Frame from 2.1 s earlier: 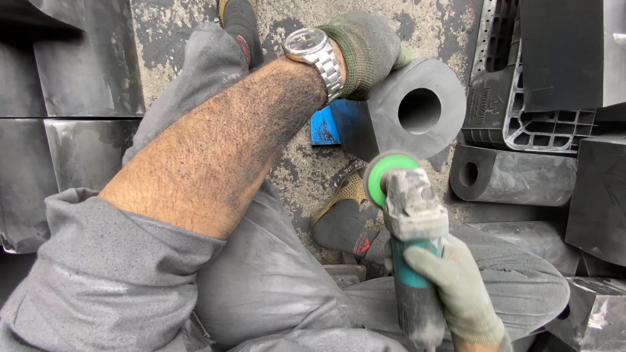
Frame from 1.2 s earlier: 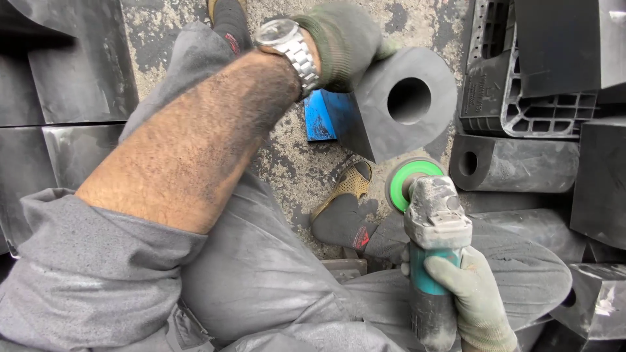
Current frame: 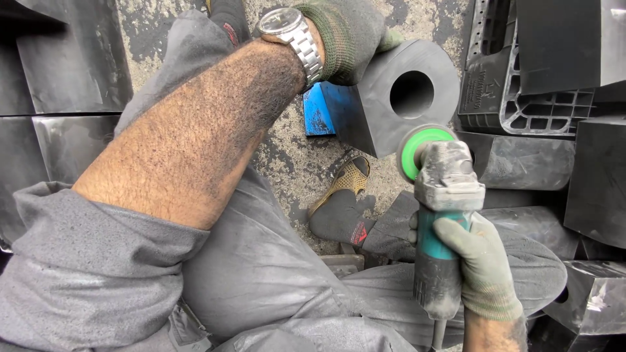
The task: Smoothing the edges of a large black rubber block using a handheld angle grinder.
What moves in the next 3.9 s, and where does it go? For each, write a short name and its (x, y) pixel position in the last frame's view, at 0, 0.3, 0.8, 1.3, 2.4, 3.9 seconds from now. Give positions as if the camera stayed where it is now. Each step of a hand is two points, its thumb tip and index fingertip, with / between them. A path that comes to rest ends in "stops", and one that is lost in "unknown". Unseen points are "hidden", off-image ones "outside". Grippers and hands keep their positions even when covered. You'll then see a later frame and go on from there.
teal angle grinder with green disc: (443, 215) (437, 218) (423, 212) (429, 202) (427, 234) (422, 234)
black rubber block with round hole: (397, 99) (397, 98) (397, 99) (401, 98) (388, 124) (387, 121)
left hand: (349, 67)/(382, 47) (351, 62)/(379, 48) (348, 62)/(379, 45) (350, 59)/(392, 42) (389, 106)/(431, 89) (381, 92)/(386, 59)
right hand: (441, 223)/(424, 212) (434, 225)/(421, 211) (417, 220)/(405, 213) (423, 208)/(410, 197) (425, 238)/(412, 225) (418, 239)/(409, 226)

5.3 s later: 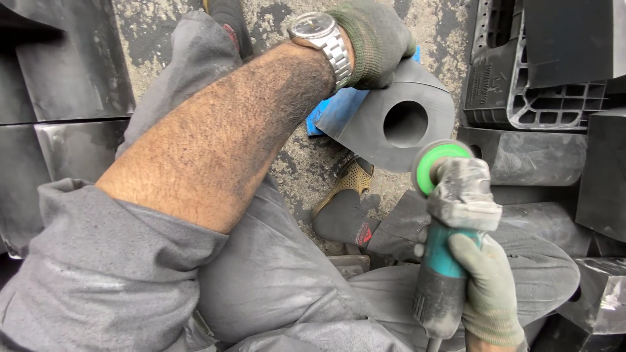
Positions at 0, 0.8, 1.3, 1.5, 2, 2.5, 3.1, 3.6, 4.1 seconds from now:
teal angle grinder with green disc: (454, 233) (420, 246) (423, 243) (464, 213) (465, 216) (452, 227) (428, 247) (416, 255) (421, 246)
black rubber block with round hole: (395, 120) (399, 116) (398, 115) (398, 114) (400, 113) (400, 115) (400, 116) (400, 114) (403, 109)
left hand: (374, 76)/(389, 57) (385, 79)/(398, 55) (381, 79)/(401, 52) (382, 79)/(406, 47) (383, 79)/(405, 48) (384, 81)/(404, 50) (384, 83)/(404, 51) (383, 79)/(403, 48) (385, 71)/(411, 26)
right hand: (456, 237)/(437, 223) (415, 251)/(400, 236) (418, 251)/(404, 237) (462, 217)/(441, 208) (462, 219)/(442, 211) (450, 229)/(432, 218) (424, 257)/(414, 241) (411, 263)/(397, 240) (418, 255)/(404, 240)

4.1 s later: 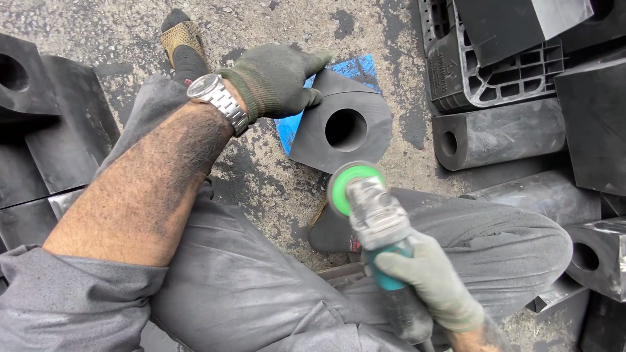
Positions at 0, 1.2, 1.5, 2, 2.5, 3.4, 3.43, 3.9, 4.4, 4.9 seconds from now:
teal angle grinder with green disc: (384, 248) (377, 245) (349, 253) (344, 240) (364, 224) (389, 218) (395, 216) (398, 219) (398, 225) (401, 220)
left hand: (316, 96)/(328, 51) (315, 116)/(279, 87) (315, 115)/(280, 88) (306, 112)/(281, 86) (308, 108)/(284, 80) (306, 111)/(279, 82) stops
right hand: (380, 259)/(371, 246) (371, 251)/(361, 243) (339, 261)/(332, 247) (334, 244)/(330, 232) (357, 226)/(350, 224) (388, 220)/(374, 213) (391, 220)/(377, 214) (398, 221)/(384, 216) (398, 227)/(383, 224) (400, 220)/(385, 215)

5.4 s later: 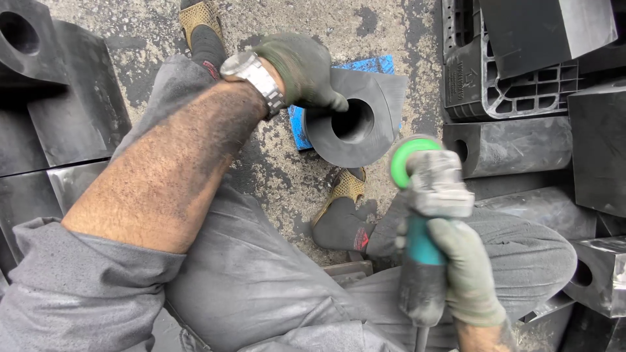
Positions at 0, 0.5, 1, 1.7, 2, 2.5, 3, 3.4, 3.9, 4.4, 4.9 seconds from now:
teal angle grinder with green disc: (430, 223) (436, 238) (421, 231) (485, 228) (479, 227) (467, 229) (466, 230) (462, 225) (435, 210) stops
black rubber block with round hole: (355, 117) (354, 111) (347, 113) (356, 98) (359, 96) (357, 107) stops
left hand: (340, 110)/(303, 85) (335, 97)/(375, 45) (345, 100)/(390, 50) (403, 153)/(411, 100) (356, 124)/(332, 68) (375, 154)/(350, 101) (382, 123)/(372, 69) (403, 250)/(388, 238) (430, 278)/(429, 263) (420, 263)/(403, 264) (421, 263)/(409, 261)
right hand: (436, 222)/(414, 213) (442, 240)/(422, 228) (425, 232)/(407, 224) (507, 228)/(473, 208) (497, 232)/(466, 211) (486, 230)/(451, 216) (482, 229)/(447, 216) (481, 235)/(440, 210) (448, 213)/(420, 201) (431, 216)/(413, 202) (439, 216)/(414, 207)

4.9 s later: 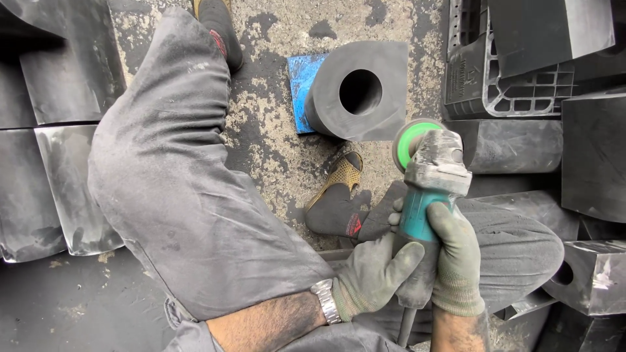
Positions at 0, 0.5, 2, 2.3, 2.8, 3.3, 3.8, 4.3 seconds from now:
teal angle grinder with green disc: (428, 200) (415, 194) (432, 187) (428, 216) (414, 184) (412, 189) (427, 205) (406, 154)
left hand: (417, 250)/(403, 250) (411, 243)/(399, 247) (419, 231)/(403, 241) (417, 268)/(396, 270) (404, 232)/(394, 241) (402, 239)/(389, 246) (413, 251)/(396, 257) (397, 201)/(393, 213)
right hand: (437, 205)/(412, 197) (426, 196)/(403, 185) (447, 192)/(420, 179) (437, 227)/(417, 211) (421, 189)/(401, 175) (420, 195)/(399, 182) (434, 210)/(416, 193) (414, 160)/(397, 146)

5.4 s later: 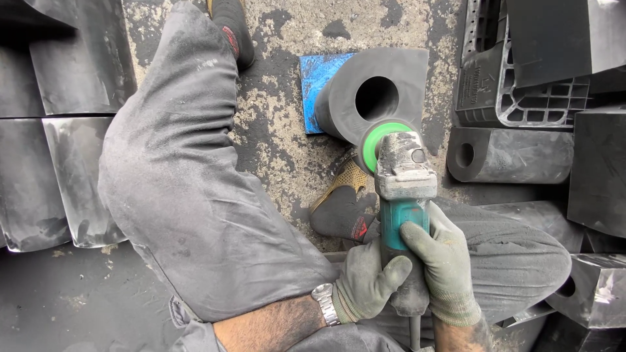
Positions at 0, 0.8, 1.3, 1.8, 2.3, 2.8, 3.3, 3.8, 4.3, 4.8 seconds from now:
teal angle grinder with green disc: (404, 207) (425, 215) (417, 209) (409, 199) (411, 201) (425, 209) (418, 204) (421, 207) (407, 199) (372, 162)
left hand: (409, 264)/(400, 254) (421, 271)/(406, 261) (410, 265)/(404, 250) (398, 246)/(393, 223) (410, 258)/(399, 248) (418, 264)/(403, 256) (411, 258)/(404, 248) (412, 258)/(400, 253) (398, 253)/(396, 242) (372, 215)/(374, 213)
right hand: (406, 224)/(400, 202) (428, 232)/(417, 213) (421, 226)/(412, 208) (415, 214)/(405, 198) (416, 215)/(406, 197) (431, 225)/(417, 209) (424, 220)/(411, 203) (427, 222)/(414, 206) (413, 215)/(402, 198) (376, 176)/(368, 165)

